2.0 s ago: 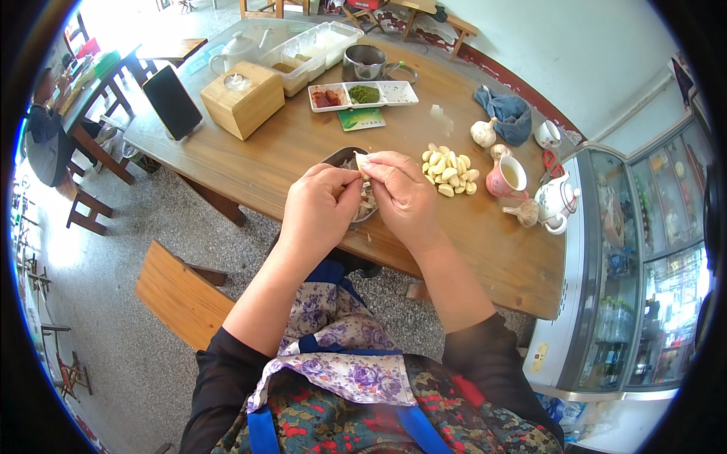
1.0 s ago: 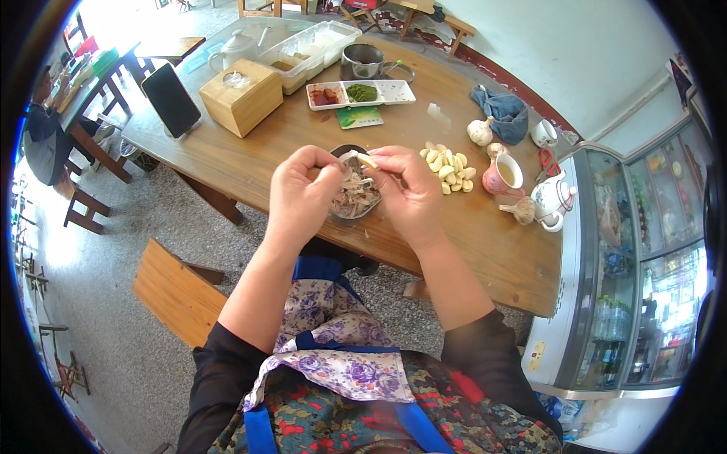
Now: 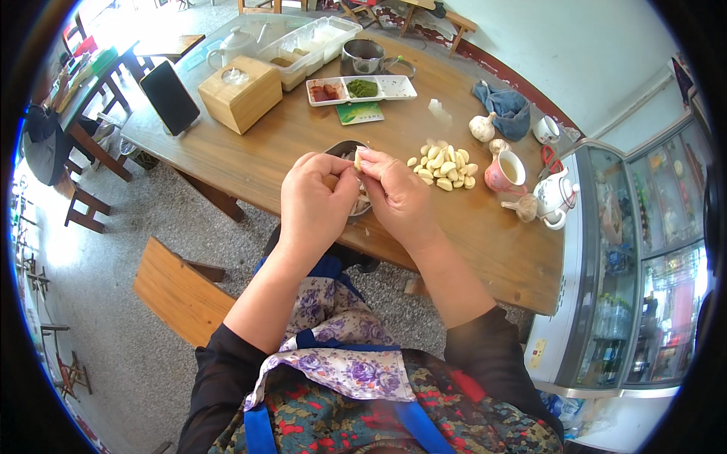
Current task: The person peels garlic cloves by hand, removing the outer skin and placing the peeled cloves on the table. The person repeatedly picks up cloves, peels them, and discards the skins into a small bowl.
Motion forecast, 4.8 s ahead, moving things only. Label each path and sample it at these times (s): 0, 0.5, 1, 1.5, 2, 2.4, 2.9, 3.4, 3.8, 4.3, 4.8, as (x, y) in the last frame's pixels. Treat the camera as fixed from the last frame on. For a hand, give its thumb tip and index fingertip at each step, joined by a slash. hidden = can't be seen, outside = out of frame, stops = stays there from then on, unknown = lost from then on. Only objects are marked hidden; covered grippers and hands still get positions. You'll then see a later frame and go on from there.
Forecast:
garlic clove: (359, 160) (369, 154) (359, 162) (382, 147) (372, 156) (366, 168) (367, 167) (366, 172) (370, 164) (367, 169) (366, 172)
left hand: (347, 171)/(345, 169) (349, 164)/(349, 164) (348, 169)/(347, 169) (326, 165)/(323, 165) (351, 169)/(338, 176) (342, 174)/(332, 177) (357, 176)/(357, 170) (356, 176)/(355, 179) (321, 157)/(323, 155) (361, 175)/(359, 167) (362, 182)/(358, 179)
right hand: (362, 176)/(363, 167) (373, 163)/(378, 155) (366, 172)/(367, 165) (392, 152)/(388, 133) (370, 166)/(376, 147) (354, 181)/(370, 161) (365, 175)/(369, 160) (363, 178)/(366, 166) (362, 175)/(364, 153) (366, 176)/(360, 152) (366, 176)/(356, 157)

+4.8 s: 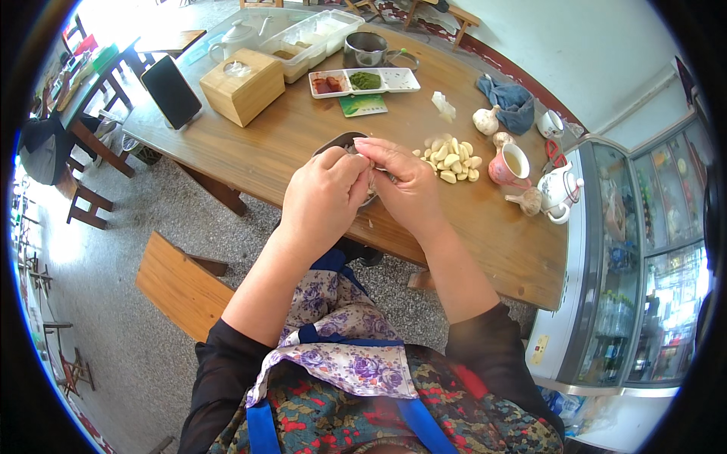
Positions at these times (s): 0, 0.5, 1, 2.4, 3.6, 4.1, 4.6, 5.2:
garlic clove: (370, 163) (369, 159) (376, 156) (385, 143) (385, 165) (383, 156) (376, 168) (374, 164)
left hand: (366, 173)/(362, 170) (349, 161)/(348, 157) (348, 161)/(346, 154) (344, 161)/(342, 154) (375, 169)/(376, 181) (352, 162)/(352, 152) (362, 168)/(360, 165) (360, 168)/(360, 160)
right hand: (370, 168)/(360, 148) (365, 166)/(361, 147) (369, 164)/(368, 144) (397, 143)/(394, 133) (396, 153)/(378, 154) (392, 145)/(378, 143) (380, 154)/(368, 153) (381, 156)/(373, 149)

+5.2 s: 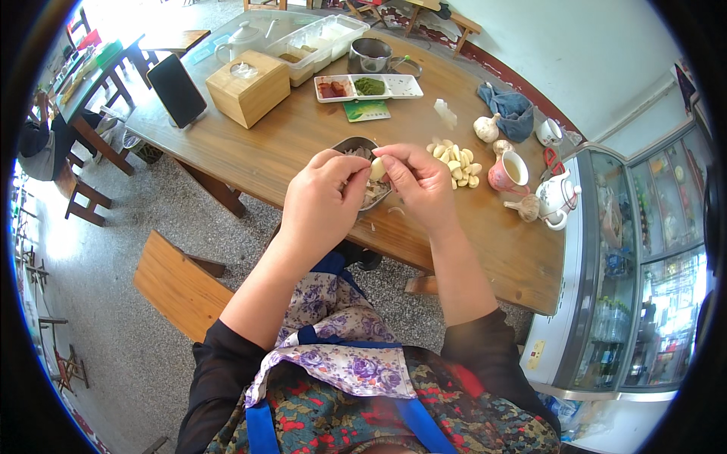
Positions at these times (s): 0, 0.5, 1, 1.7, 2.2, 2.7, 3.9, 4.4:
garlic clove: (377, 169) (376, 161) (376, 156) (372, 158) (376, 155) (379, 150) hidden hidden
left hand: (364, 173)/(364, 165) (348, 159)/(345, 154) (363, 173)/(358, 152) (343, 151)/(347, 159) (364, 159)/(363, 161) (368, 160)/(369, 158) (332, 128)/(361, 137) (332, 133)/(368, 135)
right hand: (385, 161)/(377, 154) (389, 160)/(379, 152) (386, 164)/(387, 148) (381, 166)/(380, 149) (386, 165)/(387, 152) (386, 158)/(387, 146) (469, 166)/(473, 164) (370, 177)/(357, 155)

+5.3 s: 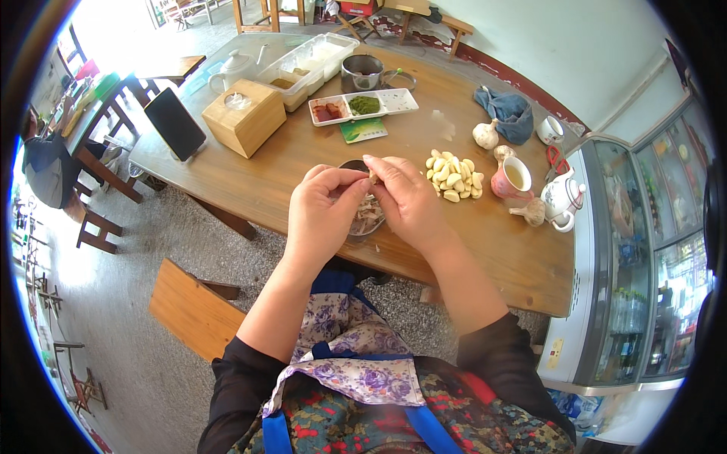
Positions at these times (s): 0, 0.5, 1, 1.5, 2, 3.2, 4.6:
garlic clove: (373, 178) (379, 172) (387, 165) (377, 178) (376, 182) (377, 177) (381, 163)
left hand: (363, 183)/(362, 179) (357, 188)/(356, 184) (321, 173)/(321, 174) (371, 190)/(364, 190) (371, 197)/(370, 189) (373, 193)/(365, 186) (348, 191)/(340, 192)
right hand: (371, 186)/(369, 158) (371, 195)/(364, 166) (384, 174)/(382, 152) (382, 180)/(380, 165) (377, 187)/(378, 175) (381, 187)/(383, 167) (392, 166)/(380, 149)

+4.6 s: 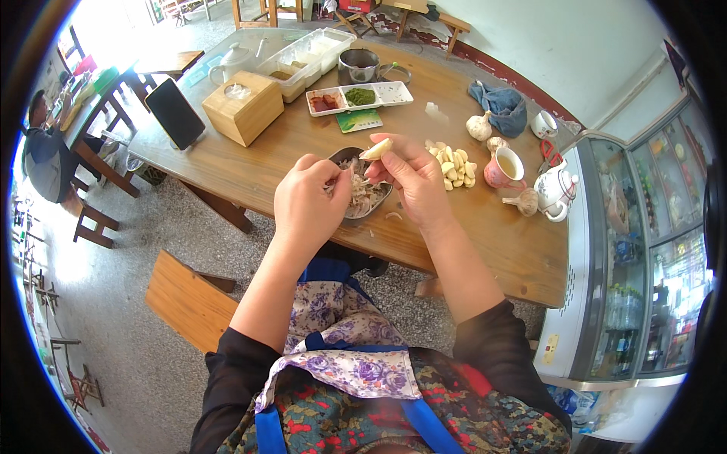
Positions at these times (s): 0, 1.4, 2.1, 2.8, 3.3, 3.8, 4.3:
garlic clove: (376, 150) (369, 162) (383, 155) (368, 170) (366, 169) (373, 164) (378, 160)
left hand: (344, 177)/(336, 178) (349, 166)/(350, 160) (240, 123)/(237, 120) (187, 101)/(142, 106) (195, 102)/(145, 101) (247, 168)/(218, 136) (351, 163)/(347, 152)
right hand: (386, 153)/(375, 137) (367, 169)/(360, 153) (380, 162)/(377, 150) (368, 179)/(368, 162) (368, 177)/(366, 160) (373, 172)/(371, 158) (377, 169)/(374, 154)

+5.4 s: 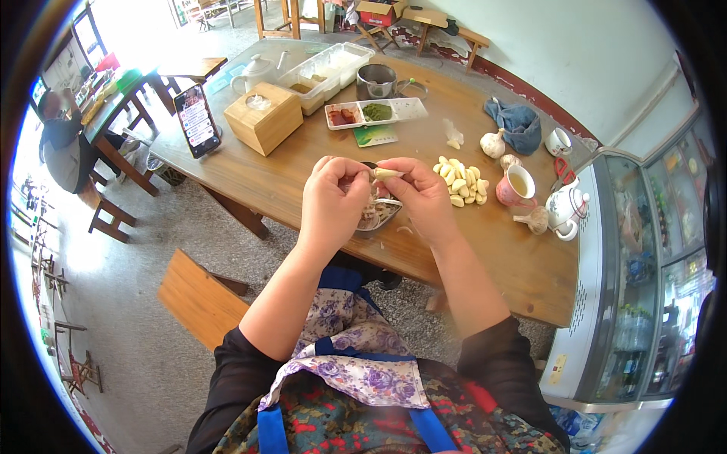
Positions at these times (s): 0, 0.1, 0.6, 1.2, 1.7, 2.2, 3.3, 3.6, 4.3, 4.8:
left hand: (363, 175)/(364, 175) (361, 175)/(361, 177) (362, 171)/(363, 170) (344, 173)/(351, 168) (363, 193)/(353, 194) (380, 193)/(377, 181) (361, 179)/(358, 165) (370, 177)/(371, 162) (364, 177)/(360, 174) (368, 182)/(364, 171)
right hand: (387, 180)/(380, 164) (392, 177)/(384, 163) (385, 175)/(379, 155) (399, 170)/(385, 159) (382, 181)/(382, 159) (386, 185)/(374, 163) (394, 176)/(384, 158) (385, 187)/(376, 165) stops

